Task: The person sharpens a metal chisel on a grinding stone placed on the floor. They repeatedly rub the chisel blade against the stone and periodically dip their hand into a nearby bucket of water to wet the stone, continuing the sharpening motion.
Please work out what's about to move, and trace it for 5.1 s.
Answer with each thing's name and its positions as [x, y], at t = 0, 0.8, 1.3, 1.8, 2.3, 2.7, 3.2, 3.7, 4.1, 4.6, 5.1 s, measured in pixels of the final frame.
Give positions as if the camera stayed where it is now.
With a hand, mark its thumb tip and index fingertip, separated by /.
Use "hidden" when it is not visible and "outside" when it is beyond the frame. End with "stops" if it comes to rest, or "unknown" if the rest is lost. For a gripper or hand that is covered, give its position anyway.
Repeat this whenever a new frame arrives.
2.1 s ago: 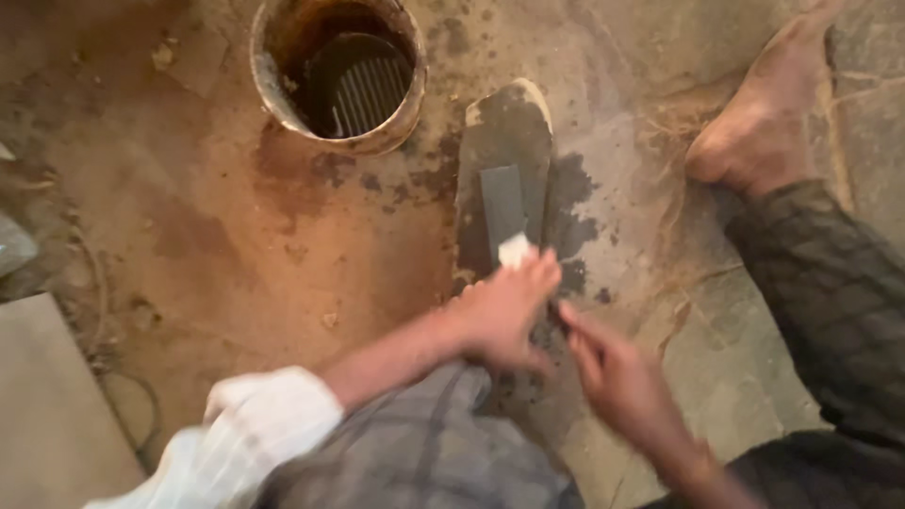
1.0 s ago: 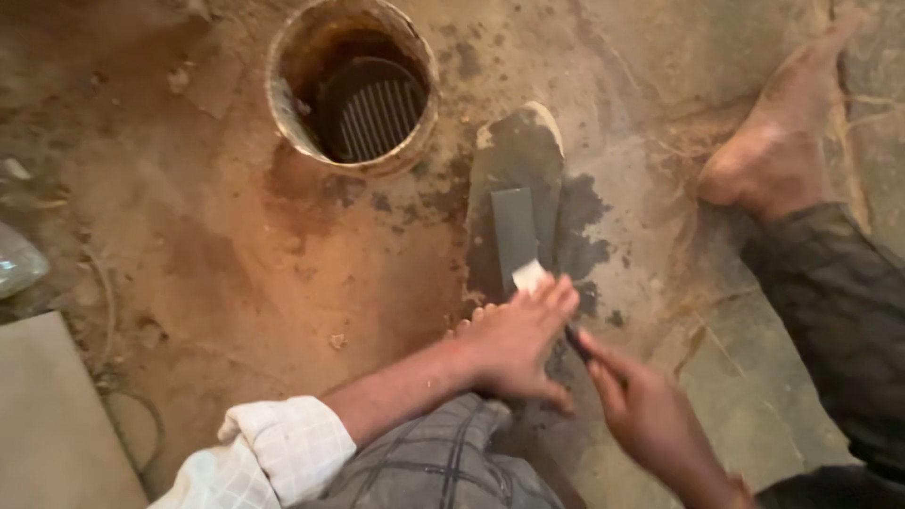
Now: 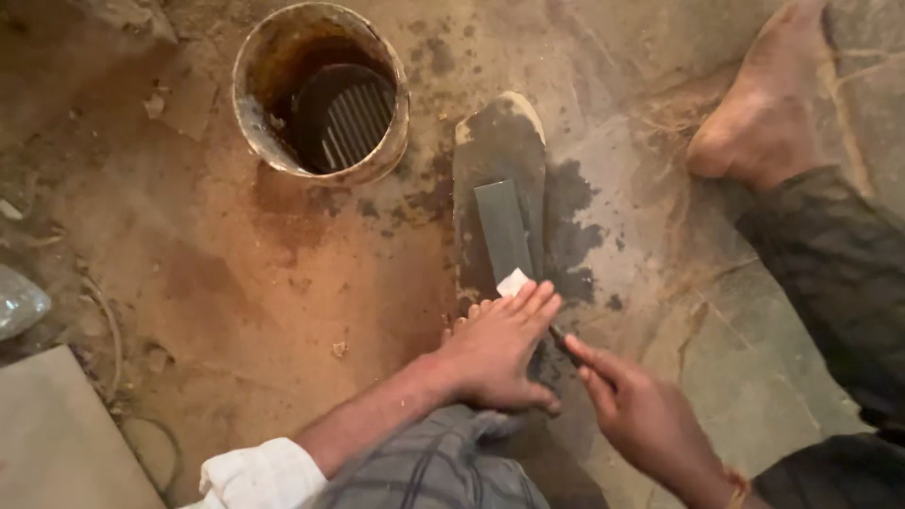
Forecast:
metal chisel with dark handle: [552, 332] [537, 246] [549, 282] [540, 243] [539, 236] [543, 254] [550, 263] [559, 260] [570, 321] [565, 323] [552, 320]
left hand: [552, 398]/[547, 279] [554, 320]/[537, 210] [567, 342]/[554, 230] [546, 324]/[532, 214] [542, 314]/[527, 206] [551, 335]/[532, 224] [554, 334]/[537, 225] [565, 338]/[549, 224] [567, 388]/[557, 269] [568, 390]/[558, 267] [562, 375]/[546, 260]
right hand: [575, 353]/[562, 321] [564, 287]/[553, 259] [583, 325]/[571, 299] [569, 283]/[558, 257] [568, 275]/[557, 250] [569, 291]/[558, 264] [578, 297]/[566, 271] [592, 300]/[581, 274] [593, 342]/[581, 310] [595, 346]/[584, 317] [576, 337]/[563, 306]

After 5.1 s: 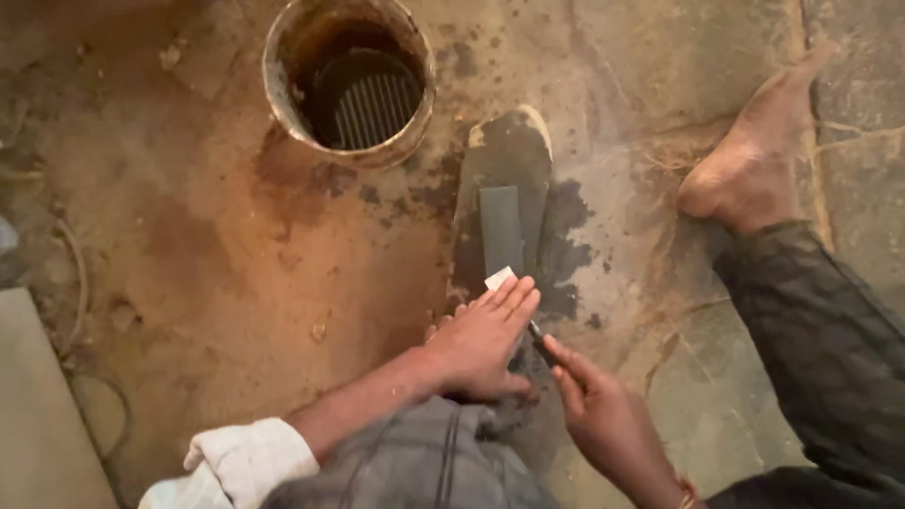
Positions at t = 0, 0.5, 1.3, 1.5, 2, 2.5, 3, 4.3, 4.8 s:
metal chisel with dark handle: [534, 329] [534, 328] [530, 252] [541, 328] [542, 334] [574, 244] [574, 310] [553, 338] [545, 339]
left hand: [537, 384]/[535, 271] [529, 382]/[532, 274] [545, 325]/[528, 215] [547, 385]/[540, 271] [536, 387]/[539, 279] [523, 163]/[515, 92] [489, 307]/[475, 306] [558, 288]/[557, 221] [548, 306]/[556, 280]
right hand: [556, 348]/[547, 318] [555, 351]/[545, 318] [551, 294]/[544, 267] [563, 354]/[555, 325] [562, 357]/[555, 325] [593, 269]/[578, 246] [604, 369]/[566, 339] [560, 415]/[531, 373] [540, 409]/[523, 372]

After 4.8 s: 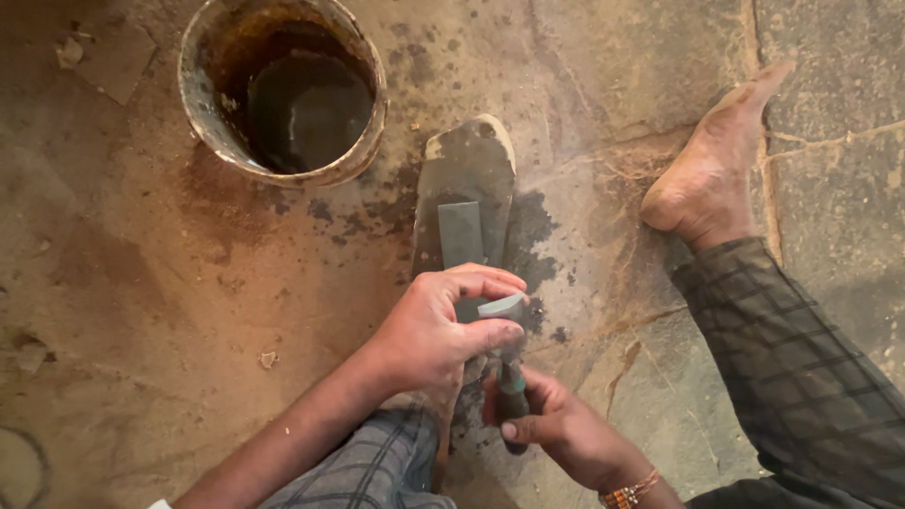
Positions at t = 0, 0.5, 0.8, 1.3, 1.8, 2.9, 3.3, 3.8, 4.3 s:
metal chisel with dark handle: [509, 362] [503, 357] [506, 353] [529, 311] [517, 296] [491, 250] [488, 272] [491, 260] [486, 250]
left hand: [512, 333]/[520, 303] [489, 314]/[494, 289] [493, 317]/[500, 290] [432, 231]/[424, 184] [463, 269]/[467, 227] [466, 312]/[463, 221] [466, 340]/[465, 236] [468, 326]/[472, 213] [472, 328]/[467, 207]
right hand: [505, 434]/[488, 393] [505, 417]/[486, 380] [509, 411]/[491, 373] [544, 372]/[525, 323] [535, 346]/[515, 317] [495, 294]/[475, 242] [486, 320]/[476, 262] [489, 307]/[479, 253] [472, 309]/[476, 240]

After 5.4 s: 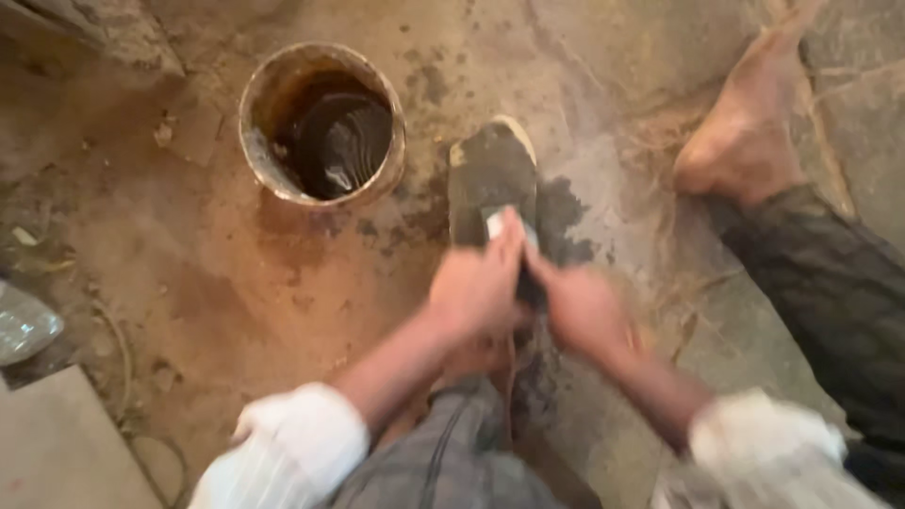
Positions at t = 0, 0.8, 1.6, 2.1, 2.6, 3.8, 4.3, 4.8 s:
metal chisel with dark handle: [539, 260] [540, 245] [553, 334] [557, 335] [558, 338] [534, 238] [532, 246] [534, 232]
left hand: [531, 331]/[515, 227] [523, 311]/[507, 206] [521, 391]/[519, 278] [522, 393]/[526, 283] [523, 391]/[522, 284] [519, 314]/[501, 204] [519, 320]/[501, 207] [519, 308]/[502, 196]
right hand: [559, 307]/[527, 252] [549, 283]/[526, 227] [573, 347]/[529, 290] [573, 355]/[528, 297] [572, 354]/[533, 298] [542, 280]/[517, 229] [545, 281]/[514, 232] [538, 274]/[515, 221]

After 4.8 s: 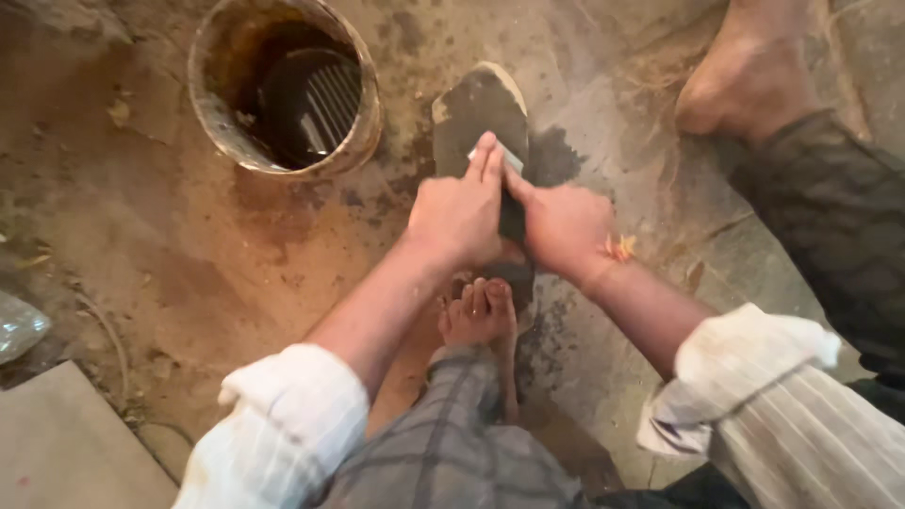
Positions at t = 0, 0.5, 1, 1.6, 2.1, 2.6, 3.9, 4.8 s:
metal chisel with dark handle: [527, 188] [533, 190] [532, 189] [532, 207] [531, 211] [533, 213] [543, 229] [550, 275]
left hand: [516, 269]/[491, 152] [508, 258]/[499, 148] [514, 269]/[496, 147] [517, 283]/[500, 167] [519, 290]/[499, 176] [515, 291]/[500, 171] [518, 290]/[505, 181] [506, 312]/[515, 234]
right hand: [535, 233]/[507, 178] [551, 238]/[516, 184] [536, 228]/[509, 178] [548, 252]/[512, 194] [546, 253]/[507, 198] [542, 249]/[507, 199] [554, 261]/[519, 206] [564, 294]/[530, 250]

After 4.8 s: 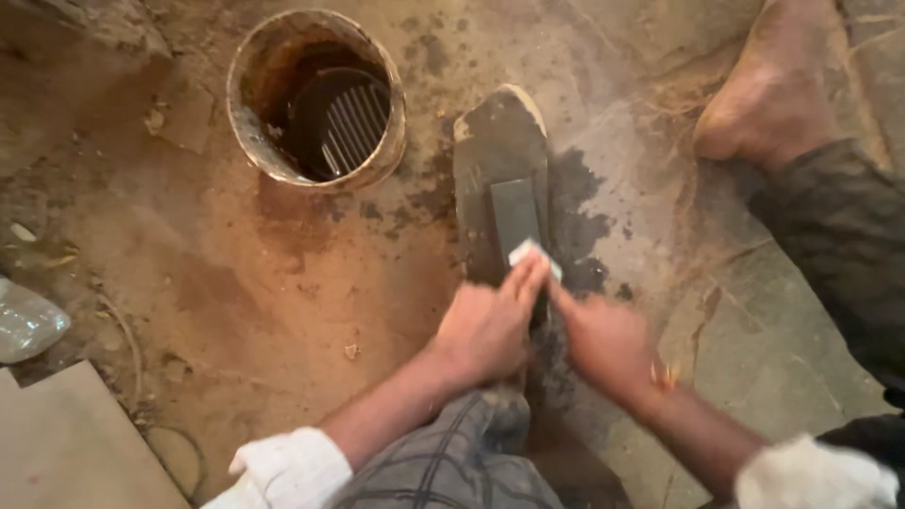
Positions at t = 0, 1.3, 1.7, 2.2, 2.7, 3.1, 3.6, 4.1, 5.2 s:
metal chisel with dark handle: [566, 296] [562, 259] [554, 216] [547, 221] [549, 223] [556, 223] [559, 222] [549, 224] [555, 218]
left hand: [520, 331]/[531, 253] [544, 345]/[525, 229] [542, 301]/[518, 190] [537, 309]/[508, 198] [539, 310]/[509, 196] [538, 304]/[518, 191] [539, 297]/[523, 189] [539, 298]/[516, 185] [536, 300]/[524, 182]
right hand: [579, 315]/[546, 270] [577, 291]/[542, 231] [547, 269]/[535, 200] [561, 267]/[526, 209] [564, 262]/[525, 211] [575, 265]/[541, 208] [560, 272]/[545, 204] [557, 268]/[537, 210] [558, 260]/[539, 202]

